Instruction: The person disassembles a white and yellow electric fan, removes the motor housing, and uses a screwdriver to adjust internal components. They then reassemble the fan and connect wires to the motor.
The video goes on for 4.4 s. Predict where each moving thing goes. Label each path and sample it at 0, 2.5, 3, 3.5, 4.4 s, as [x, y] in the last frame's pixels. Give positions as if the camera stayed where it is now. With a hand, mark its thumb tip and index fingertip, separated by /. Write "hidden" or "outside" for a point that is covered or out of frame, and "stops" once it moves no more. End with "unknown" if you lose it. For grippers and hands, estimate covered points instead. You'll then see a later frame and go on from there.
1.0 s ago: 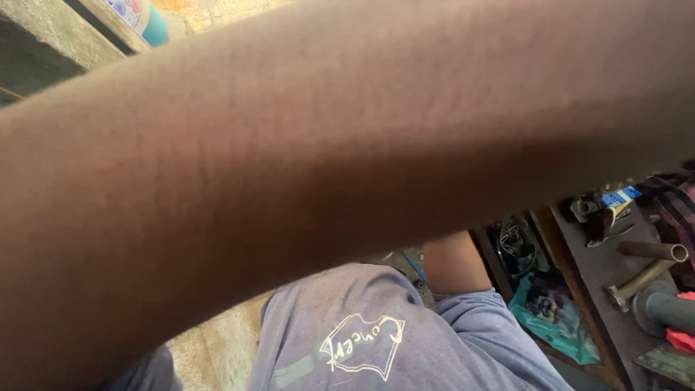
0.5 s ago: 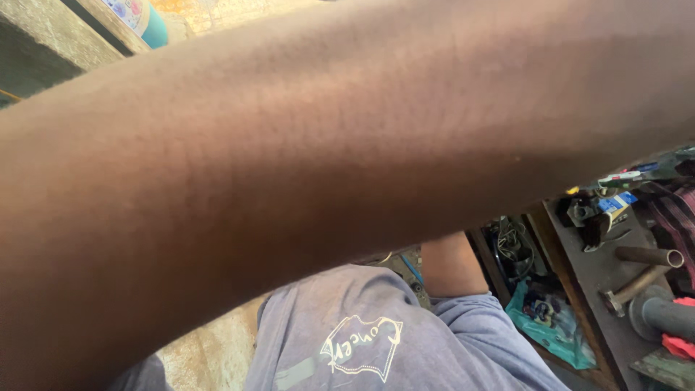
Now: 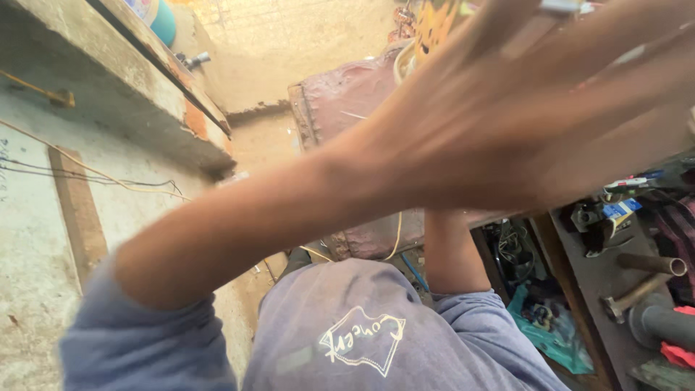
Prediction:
white and yellow fan body with motor: [429, 43] [468, 90] [467, 97] [458, 97] [415, 84]
cream power cord: [315, 252] hidden hidden [230, 228] [298, 230]
right hand: [388, 120]/[422, 87] [425, 102]/[486, 48] [422, 107]/[477, 58] [419, 112]/[470, 62] [382, 99]/[422, 60]

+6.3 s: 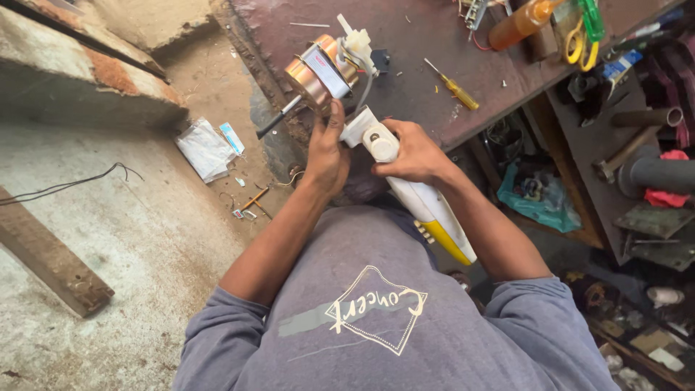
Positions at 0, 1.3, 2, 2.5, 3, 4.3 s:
white and yellow fan body with motor: [364, 125] [374, 163] [402, 174] [410, 181] [414, 181] [415, 183]
yellow-handled screwdriver: [454, 88] [454, 88] [454, 88] [454, 88] [454, 88] [454, 153]
dark capacitor with red wires: [380, 61] [386, 106] stops
left hand: [332, 106]/[338, 89] [370, 177]/[324, 125] [420, 209]/[389, 152] [417, 214]/[392, 157] [424, 211]/[394, 154] [432, 214]/[387, 159]
right hand: [376, 170]/[372, 139] [408, 210]/[404, 173] [416, 209]/[414, 177] [417, 153]/[421, 138] [418, 150]/[427, 135] [466, 162]/[469, 151]

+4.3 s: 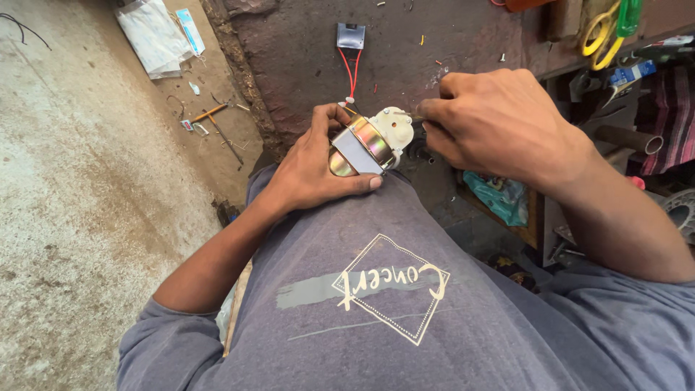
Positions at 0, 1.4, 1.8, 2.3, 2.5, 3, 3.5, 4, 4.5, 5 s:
white and yellow fan body with motor: [367, 144] [360, 151] [358, 147] [357, 150] [355, 153] [361, 146] [345, 148] [349, 143] stops
yellow-handled screwdriver: [416, 117] hidden hidden hidden hidden [429, 9] stops
dark capacitor with red wires: [350, 36] [350, 36] [350, 36] [350, 36] [350, 36] [350, 36] [350, 36] [350, 36] [349, 48] [367, 62]
small metal screw: hidden hidden hidden hidden hidden [386, 116] [396, 98] [405, 81] [393, 73] [380, 74]
left hand: [377, 184]/[342, 109] [370, 183]/[340, 117] [372, 183]/[340, 114] [373, 184]/[341, 113] [373, 184]/[340, 111] [370, 185]/[338, 112] [369, 188]/[336, 115] [357, 124]/[345, 87] [373, 65]/[361, 37] [367, 69]/[382, 49]
right hand: [426, 131]/[433, 118] [400, 125]/[409, 116] [384, 125]/[392, 117] [381, 129]/[391, 122] [392, 126]/[400, 114] [390, 96]/[400, 82] [388, 118]/[385, 109] [408, 87]/[402, 81] [397, 82]/[399, 70] [387, 83]/[385, 70]

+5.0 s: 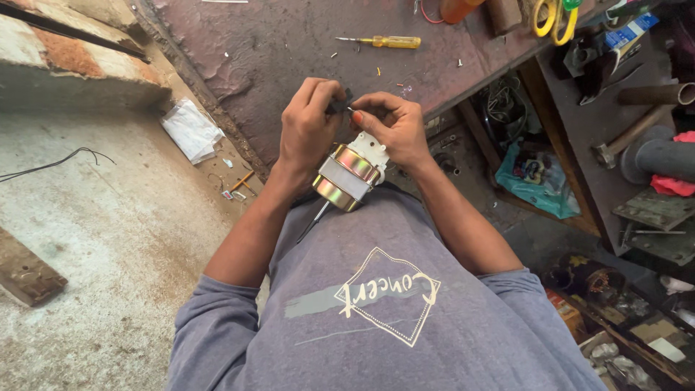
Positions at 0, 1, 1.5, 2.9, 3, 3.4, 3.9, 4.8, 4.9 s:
yellow-handled screwdriver: [383, 41] [383, 41] [383, 41] [383, 41] [383, 41] [383, 41] [410, 40] [372, 109] [369, 109]
dark capacitor with red wires: [339, 103] [346, 105] [357, 119] [360, 120] [360, 120] [362, 118] [364, 119] [360, 127] [360, 127]
small metal screw: [351, 110] hidden hidden hidden hidden [367, 129] [366, 131] [364, 142] [363, 142]
left hand: [335, 110]/[339, 92] [346, 108]/[354, 88] [362, 126]/[369, 109] [364, 129]/[371, 111] [364, 128]/[370, 111] [365, 126]/[371, 111] [359, 129]/[371, 113] stops
right hand: [358, 116]/[355, 105] [373, 106]/[374, 99] [376, 104]/[378, 99] [377, 103]/[375, 98] [377, 103]/[375, 98] [399, 68]/[402, 54] [398, 53]/[408, 36] [362, 129]/[375, 95] [361, 126]/[368, 96]

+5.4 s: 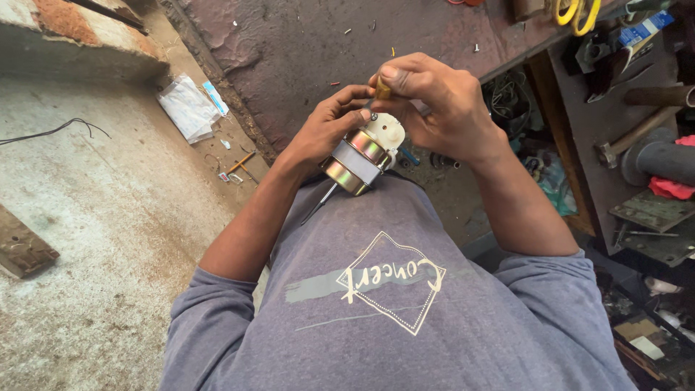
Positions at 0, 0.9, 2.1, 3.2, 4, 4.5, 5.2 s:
yellow-handled screwdriver: [382, 89] hidden [384, 88] [382, 96] [384, 94] [393, 100] [418, 32]
left hand: [368, 114]/[378, 95] [368, 113]/[380, 95] [367, 116]/[382, 98] [364, 110]/[382, 96] [366, 111]/[384, 99] [365, 110]/[382, 99] [371, 142]/[365, 93]
right hand: [374, 106]/[384, 71] [373, 112]/[378, 97] [366, 96]/[389, 85] [377, 104]/[391, 85] [384, 101]/[390, 82] [385, 105]/[400, 86] [420, 27]/[442, 17]

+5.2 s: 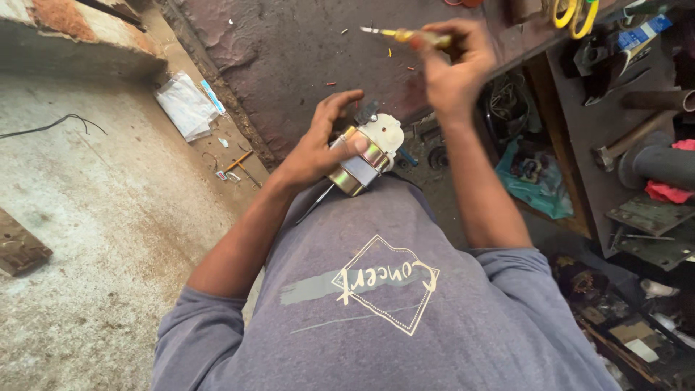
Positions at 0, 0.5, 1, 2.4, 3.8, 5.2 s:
white and yellow fan body with motor: [364, 155] [363, 147] [358, 145] [330, 56] [315, 44] [315, 44]
yellow-handled screwdriver: [410, 37] [388, 22] [388, 22] [388, 22] [388, 22] hidden
dark capacitor with red wires: [367, 112] [362, 108] [380, 104] hidden hidden hidden
cream power cord: hidden hidden hidden hidden [441, 130] [524, 140]
left hand: [363, 147]/[358, 98] [372, 183]/[341, 110] [386, 178]/[367, 108] outside [179, 2]/outside [266, 109]/[255, 97]
right hand: [411, 33]/[433, 23] [413, 113]/[420, 104] [383, 183]/[393, 147] [343, 87]/[347, 39] [384, 242]/[387, 240] [496, 178]/[491, 173]

